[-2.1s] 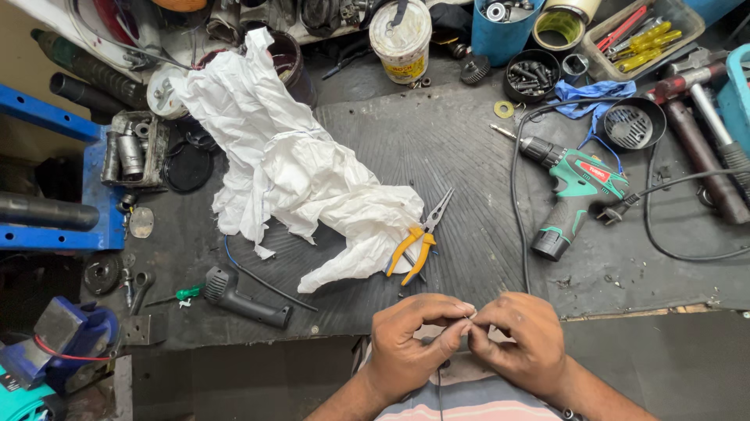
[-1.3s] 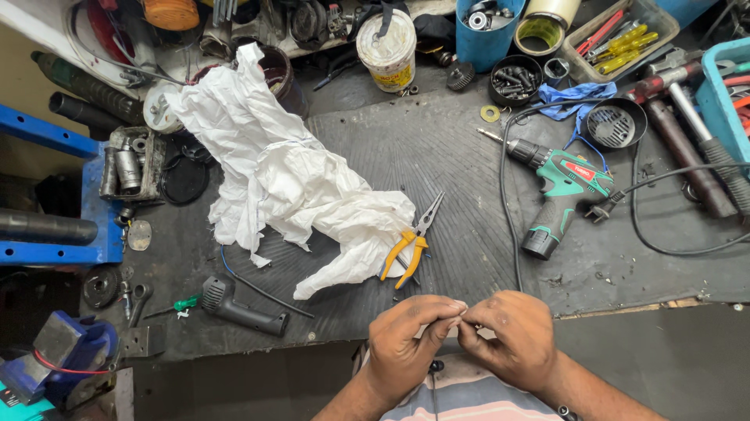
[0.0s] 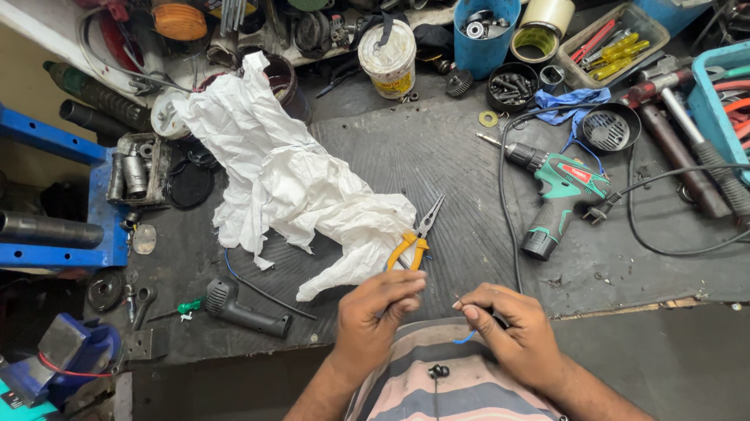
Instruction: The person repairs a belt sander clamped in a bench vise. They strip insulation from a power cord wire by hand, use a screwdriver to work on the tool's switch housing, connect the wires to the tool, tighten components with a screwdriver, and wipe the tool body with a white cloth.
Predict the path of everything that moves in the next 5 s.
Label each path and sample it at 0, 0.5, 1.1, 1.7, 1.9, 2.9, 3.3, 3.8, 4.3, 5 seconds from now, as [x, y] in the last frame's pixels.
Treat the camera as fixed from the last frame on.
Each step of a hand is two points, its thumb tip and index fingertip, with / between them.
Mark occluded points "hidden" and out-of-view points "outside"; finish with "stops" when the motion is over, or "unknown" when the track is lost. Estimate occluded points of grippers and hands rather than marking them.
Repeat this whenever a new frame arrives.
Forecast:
left hand: [414, 297]/[418, 282] [418, 319]/[422, 310] [407, 319]/[420, 303] [416, 326]/[420, 305] [424, 321]/[426, 310] [425, 318]/[421, 311] [428, 316]/[423, 310] [420, 323]/[417, 307] [440, 321]/[441, 309] [450, 322]/[437, 311]
right hand: [470, 311]/[462, 306] [450, 324]/[448, 320] [446, 320]/[444, 312] [451, 319]/[448, 308] [451, 319]/[444, 306] [457, 317]/[453, 304] [456, 321]/[450, 307] [457, 320]/[453, 305] [459, 327]/[457, 314] [461, 327]/[457, 311]

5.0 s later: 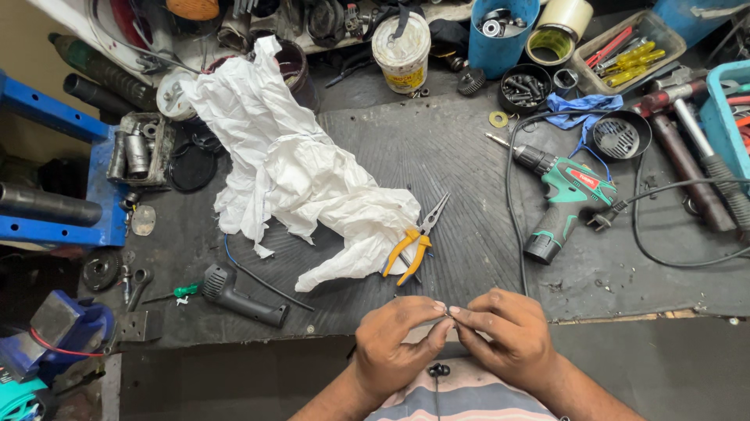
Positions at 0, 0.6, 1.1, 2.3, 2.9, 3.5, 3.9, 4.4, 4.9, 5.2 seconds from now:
left hand: [449, 321]/[437, 309] [446, 319]/[441, 308] [442, 316]/[439, 309] [460, 285]/[455, 272] [423, 275]/[436, 275] [461, 308]/[478, 281] [453, 294]/[463, 272] [455, 293]/[466, 278] [462, 296]/[460, 288] [464, 292]/[466, 286]
right hand: [459, 327]/[457, 310] [458, 324]/[457, 308] [456, 323]/[457, 308] [465, 289]/[462, 276] [613, 213]/[637, 175] outside outside outside outside [521, 289]/[521, 281]

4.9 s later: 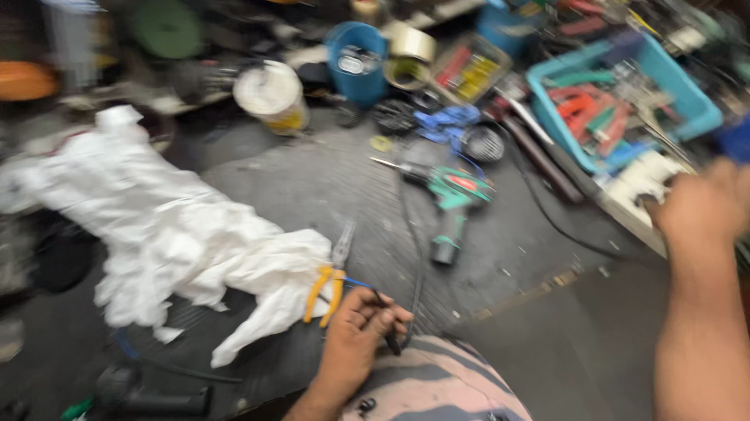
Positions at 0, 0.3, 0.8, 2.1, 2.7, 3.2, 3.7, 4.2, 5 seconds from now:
left hand: [391, 313]/[388, 306] [393, 309]/[394, 302] [402, 315]/[400, 296] [388, 310]/[379, 301] [386, 311]/[379, 303] [386, 312]/[380, 303] [386, 311]/[379, 304] [386, 311]/[379, 302] [410, 326]/[389, 297]
right hand: [635, 192]/[672, 178] [441, 290]/[440, 283] [415, 286]/[413, 280] [412, 297]/[413, 287] [410, 305]/[413, 294] [411, 308]/[413, 297] [411, 307]/[414, 298] [412, 307]/[412, 296] [419, 296]/[420, 286]

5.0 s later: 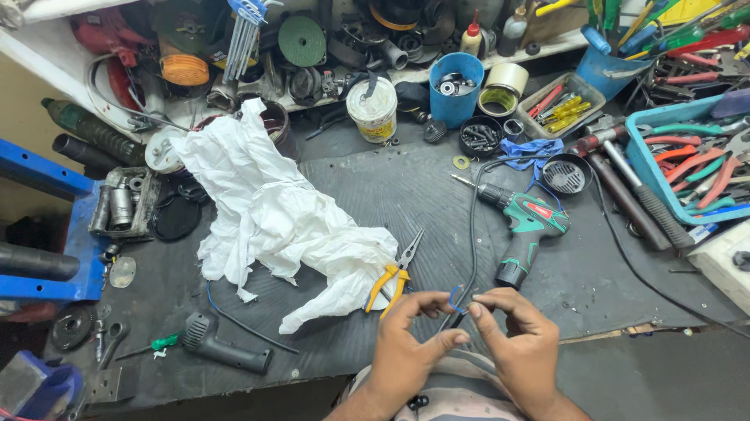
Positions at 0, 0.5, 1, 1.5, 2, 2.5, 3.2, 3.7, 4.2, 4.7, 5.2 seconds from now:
black power cord with plug: [471, 218] [470, 225] [469, 221] [471, 215] [470, 217] [466, 208] [436, 190] [339, 120] [371, 159] [379, 154] [378, 166]
left hand: [465, 338]/[448, 306] [436, 334]/[430, 318] [447, 332]/[440, 319] [451, 329]/[444, 316] [426, 306]/[423, 297] [385, 301]/[383, 294] [149, 416]/[133, 415] outside [280, 381]/[276, 372] [351, 336]/[350, 322] [351, 340]/[345, 326]
right hand: [475, 313]/[478, 303] [631, 234]/[643, 227] [749, 248]/outside outside/[749, 248] [533, 355]/[517, 333] [564, 254]/[589, 219] [590, 220]/[604, 224] [526, 213]/[533, 190] [485, 233]/[494, 218] [569, 111]/[574, 103] [556, 118]/[547, 108]

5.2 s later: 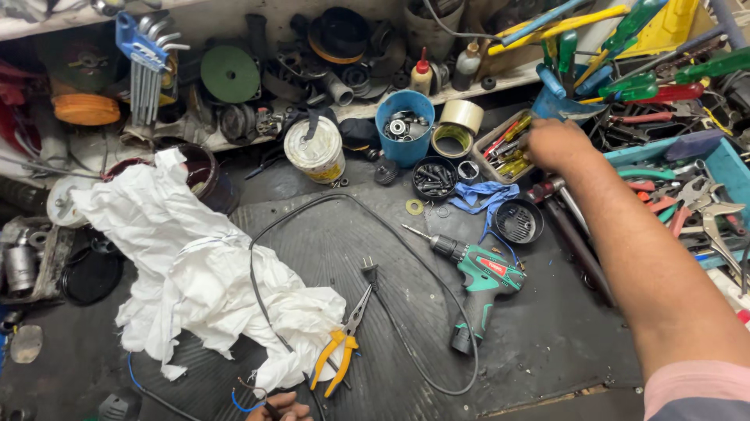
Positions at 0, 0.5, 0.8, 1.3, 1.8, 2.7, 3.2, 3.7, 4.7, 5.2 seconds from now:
black power cord with plug: [334, 195] [340, 192] [331, 193] [317, 199] [319, 199] [321, 197] [324, 196] [319, 201] [201, 310] [272, 400]
yellow tester screwdriver: hidden hidden [396, 351] [360, 393] [381, 374] [375, 387] [374, 383] [375, 394] outside outside
left hand: [306, 391]/[301, 372] [263, 382]/[278, 364] [336, 392]/[335, 381] [316, 382]/[321, 378] [340, 403]/[333, 388] [359, 403]/[347, 394] [325, 407]/[320, 392] [326, 410]/[325, 406] outside outside
right hand: [513, 155]/[504, 143] [524, 174]/[525, 160] [418, 357]/[411, 357] [388, 402]/[380, 404] [396, 384]/[386, 366] [385, 396]/[379, 381] [387, 392]/[378, 377] [386, 403]/[379, 389] outside outside

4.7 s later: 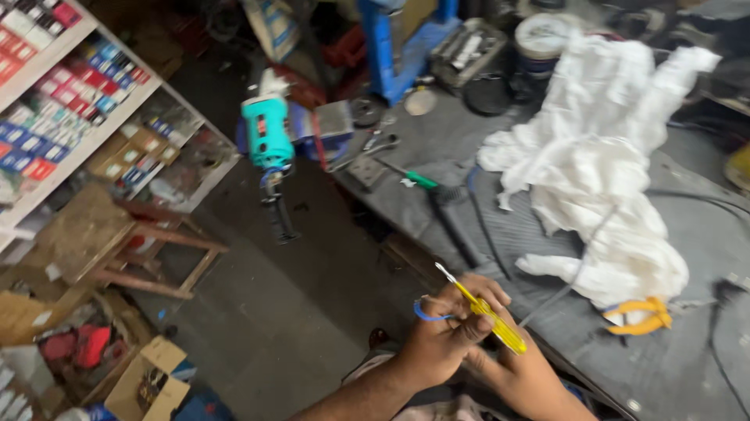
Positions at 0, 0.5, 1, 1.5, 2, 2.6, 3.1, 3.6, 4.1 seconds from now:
black power cord with plug: [648, 193] [542, 293] [509, 256] [473, 217] [431, 236] [428, 234] [429, 227] [429, 224] [443, 247]
yellow tester screwdriver: [483, 310] [279, 262] [238, 228] [268, 206] [282, 210] [262, 216] [264, 223] [236, 191] [244, 181]
black sander switch housing: [274, 199] [274, 199] [274, 199] [274, 199] [274, 199] [273, 208] [274, 208] [278, 206] [290, 217]
left hand: [484, 321]/[488, 306] [290, 269]/[298, 264] [261, 230]/[260, 229] [286, 226]/[271, 186] [287, 228]/[284, 200] [280, 229]/[292, 214] [283, 229]/[287, 213] [233, 207]/[248, 180] [239, 191]/[238, 164]
right hand: [466, 354]/[473, 299] [430, 332]/[433, 324] [515, 203]/[512, 201] [340, 235]/[333, 238] [313, 249]/[314, 245] [294, 241]/[301, 244] [274, 244]/[308, 218] [289, 241]/[319, 235] [295, 248]/[312, 231]

